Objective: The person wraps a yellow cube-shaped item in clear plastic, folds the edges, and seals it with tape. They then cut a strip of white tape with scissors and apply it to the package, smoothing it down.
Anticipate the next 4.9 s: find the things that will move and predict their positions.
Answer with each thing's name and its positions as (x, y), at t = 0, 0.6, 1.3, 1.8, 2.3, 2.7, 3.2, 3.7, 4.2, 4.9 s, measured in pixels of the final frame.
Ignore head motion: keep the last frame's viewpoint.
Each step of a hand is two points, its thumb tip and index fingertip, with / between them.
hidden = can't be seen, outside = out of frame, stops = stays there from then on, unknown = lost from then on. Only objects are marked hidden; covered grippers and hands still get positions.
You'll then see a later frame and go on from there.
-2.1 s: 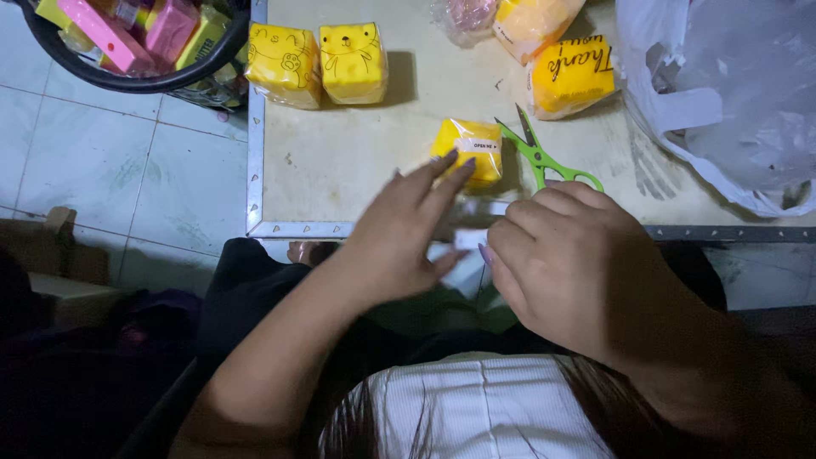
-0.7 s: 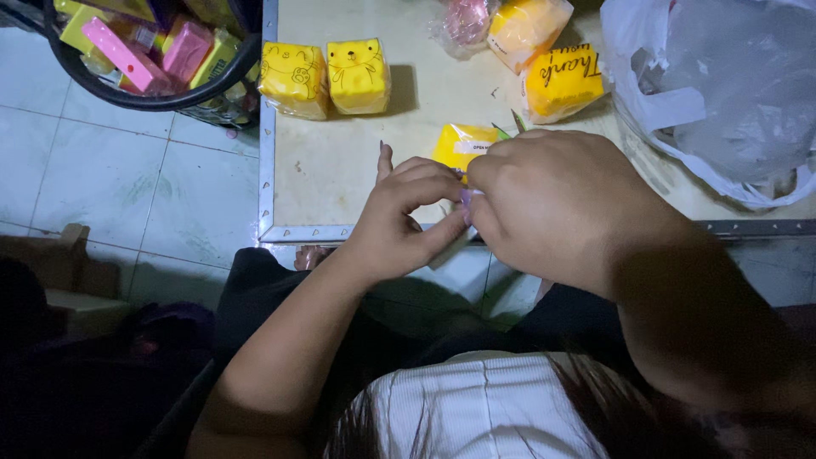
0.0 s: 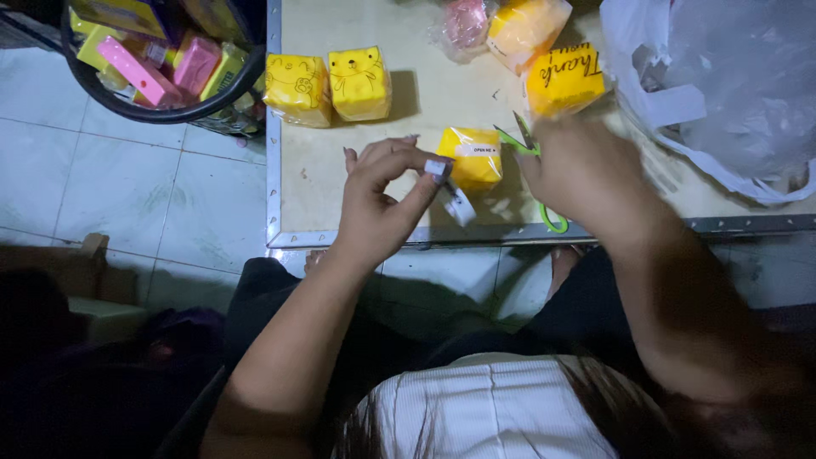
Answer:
green scissors: (533, 159) (541, 174) (555, 202) (562, 212) (542, 206) (527, 205) (521, 208) (511, 205) (512, 219) (510, 239)
roll of white printed tape: (456, 203) (414, 206) (436, 212) (452, 236) (459, 252) (452, 246) (449, 247) (442, 242) (427, 259) (421, 270)
left hand: (438, 179)/(439, 169) (404, 143)/(414, 166) (423, 190)/(424, 147) (442, 224)/(455, 171) (454, 241)/(470, 184) (444, 232)/(458, 179) (446, 233)/(458, 182) (441, 229)/(453, 181) (441, 256)/(455, 189) (436, 262)/(459, 211)
right hand: (519, 161)/(542, 147) (556, 218)/(573, 177) (583, 255)/(591, 218) (603, 279)/(566, 209) (565, 251)/(530, 198) (551, 252)/(517, 199) (540, 254)/(514, 203) (539, 243)/(520, 198) (539, 266)/(496, 229) (531, 288)/(502, 255)

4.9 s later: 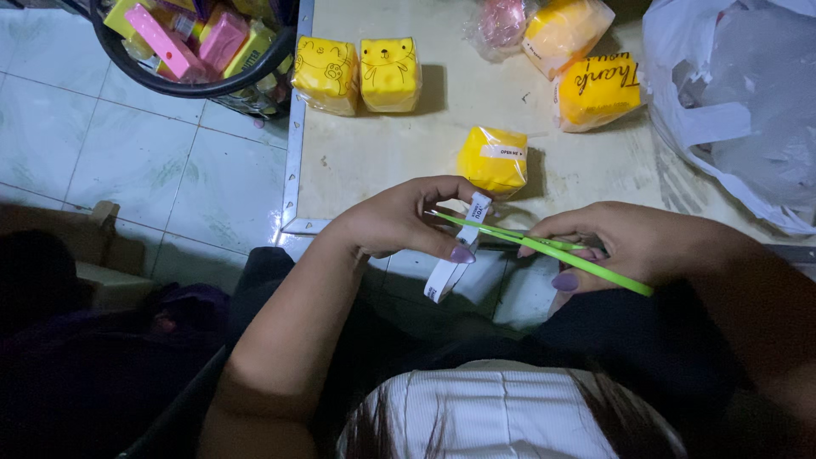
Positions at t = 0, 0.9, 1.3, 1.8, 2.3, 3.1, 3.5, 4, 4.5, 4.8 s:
green scissors: (538, 245) (527, 240) (518, 231) (524, 222) (565, 176) (549, 164) stops
roll of white printed tape: (449, 266) (449, 263) (444, 261) (433, 195) (424, 189) (429, 161) (432, 142) stops
small white thank-you label: hidden hidden (470, 185) (411, 118) (409, 120) (463, 159) (480, 177) (488, 174) stops
left hand: (461, 260)/(488, 212) (460, 250)/(480, 214) (455, 238)/(475, 196) (399, 175)/(414, 124) (422, 138)/(404, 122) (458, 172)/(461, 159) (476, 197)/(484, 181) (478, 203)/(486, 188) (479, 195)/(482, 191) (483, 189)/(480, 190)
right hand: (554, 296)/(525, 260) (540, 283)/(519, 263) (539, 274)/(514, 253) (511, 252)/(513, 205) (574, 210)/(599, 182) (510, 182)/(530, 145) (488, 173)/(505, 135) (504, 155)/(506, 159) (498, 175)/(500, 170) (504, 159)/(499, 166)

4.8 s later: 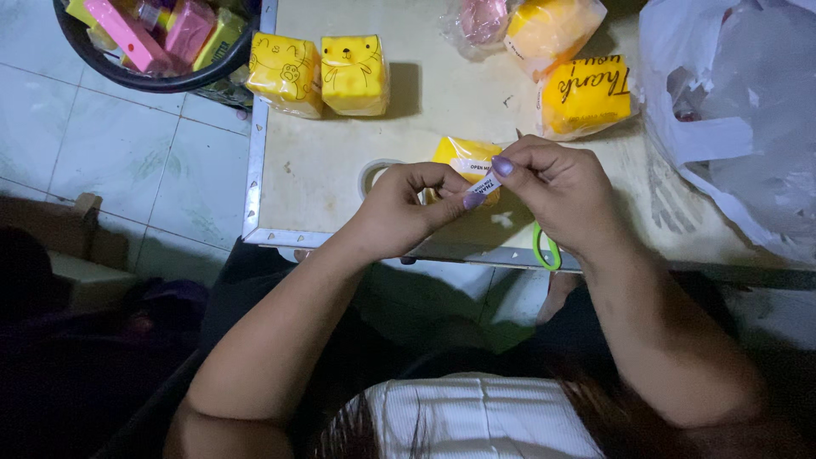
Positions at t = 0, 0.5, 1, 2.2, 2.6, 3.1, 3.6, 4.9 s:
small white thank-you label: (485, 186) (486, 178) (497, 176) (489, 189) (478, 158) (480, 176) (476, 173) (485, 178)
left hand: (474, 203)/(472, 203) (463, 195)/(466, 189) (460, 176)/(457, 146) (472, 182)/(466, 176) (454, 150)/(457, 146) (464, 174)/(459, 173) (468, 172)/(462, 175) (466, 180)/(466, 172)
right hand: (499, 169)/(494, 176) (494, 182)/(495, 173) (483, 196)/(497, 175) (483, 207)/(485, 181) (491, 188)/(492, 164) (468, 205)/(484, 174) (481, 191)/(488, 173) (469, 198)/(484, 178)

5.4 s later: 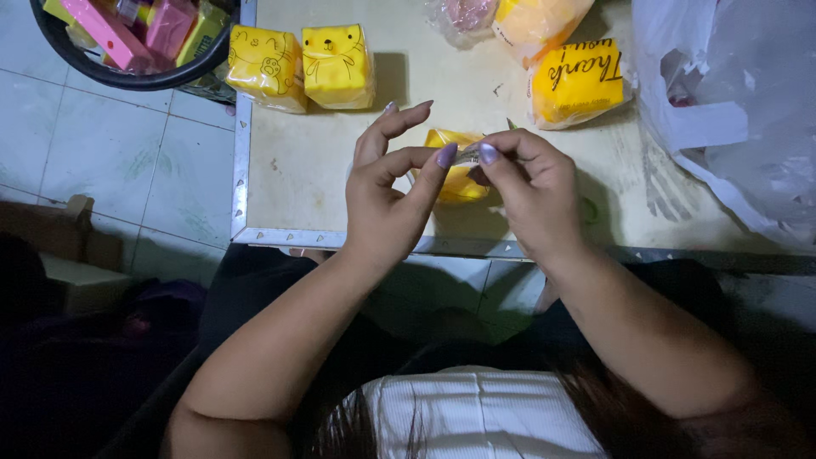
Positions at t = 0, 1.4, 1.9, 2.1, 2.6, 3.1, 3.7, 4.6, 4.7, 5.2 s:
small white thank-you label: (467, 157) (466, 169) (466, 180) stops
left hand: (448, 160)/(447, 158) (437, 164)/(437, 166) (443, 181)/(436, 176) (442, 193)/(431, 188) (439, 187)/(430, 183) (446, 179)/(430, 178) (448, 183)/(431, 182) stops
right hand: (487, 151)/(477, 151) (489, 176)/(488, 167) (488, 182)/(491, 178) (487, 194)/(494, 190) (492, 181)/(500, 181) (482, 176)/(499, 181) (488, 180)/(501, 183) stops

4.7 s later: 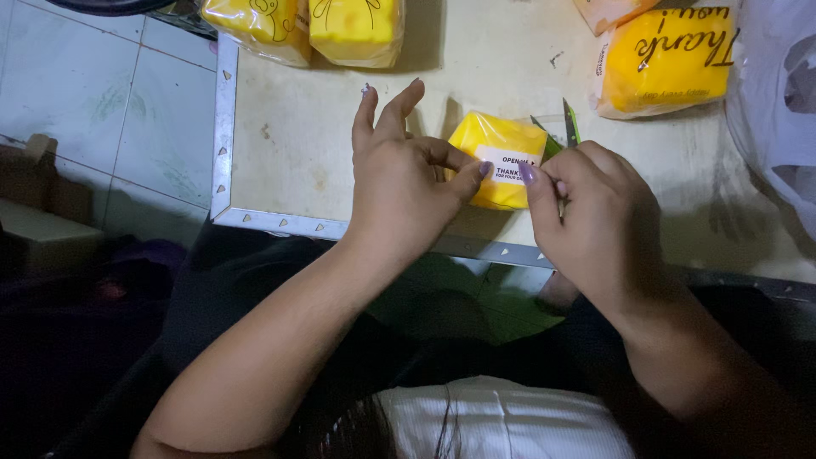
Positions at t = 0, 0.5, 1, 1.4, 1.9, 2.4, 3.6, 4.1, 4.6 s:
yellow cube in clear plastic: (497, 159) (498, 159) (498, 161) (497, 160) (496, 156) (498, 152) (500, 161) (510, 135) (514, 138)
left hand: (480, 170)/(460, 168) (479, 169)/(456, 165) (481, 170)/(457, 168) (479, 169)/(454, 168) (467, 164)/(434, 134) (425, 120)/(401, 75) (456, 123)/(463, 96) (489, 181)/(478, 108) (485, 152)/(489, 135)
right hand: (532, 176)/(550, 183) (530, 172)/(547, 180) (529, 174)/(549, 178) (528, 173)/(547, 179) (536, 179)/(566, 195) (502, 209)/(553, 87) (556, 115)/(490, 119) (542, 121)/(491, 131) (585, 103)/(538, 99)

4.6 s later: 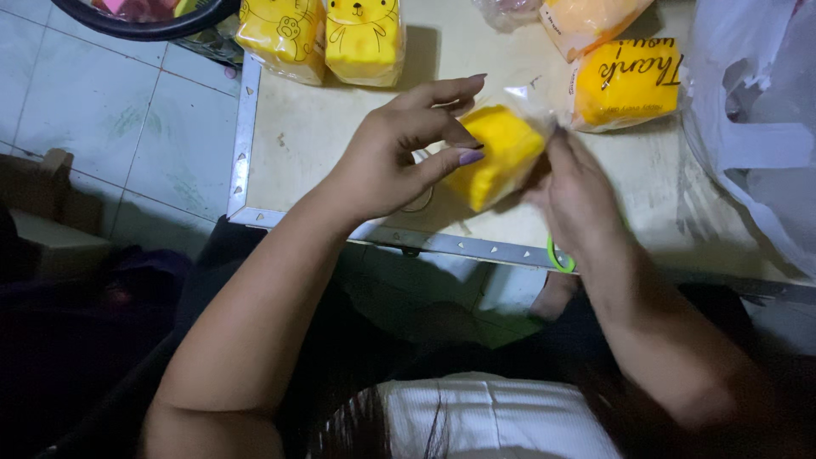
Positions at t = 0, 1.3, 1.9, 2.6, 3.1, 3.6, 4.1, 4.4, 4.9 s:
yellow cube in clear plastic: (497, 153) (512, 170) (509, 167) (490, 161) (485, 169) (484, 170) (476, 172) stops
left hand: (471, 159)/(475, 145) (505, 220)/(499, 199) (419, 159)/(419, 123) (464, 211)/(461, 137) (445, 199)/(477, 165) (461, 215)/(479, 174) (466, 219)/(476, 199) (469, 209)/(469, 193) (466, 205)/(468, 195)
right hand: (556, 125)/(518, 123) (546, 135)/(573, 113) (596, 149)/(585, 143) (499, 209)/(524, 164) (485, 237)/(504, 167) (476, 233)/(482, 173) (475, 254)/(478, 173) (530, 218)/(484, 158) (471, 210)/(496, 169)

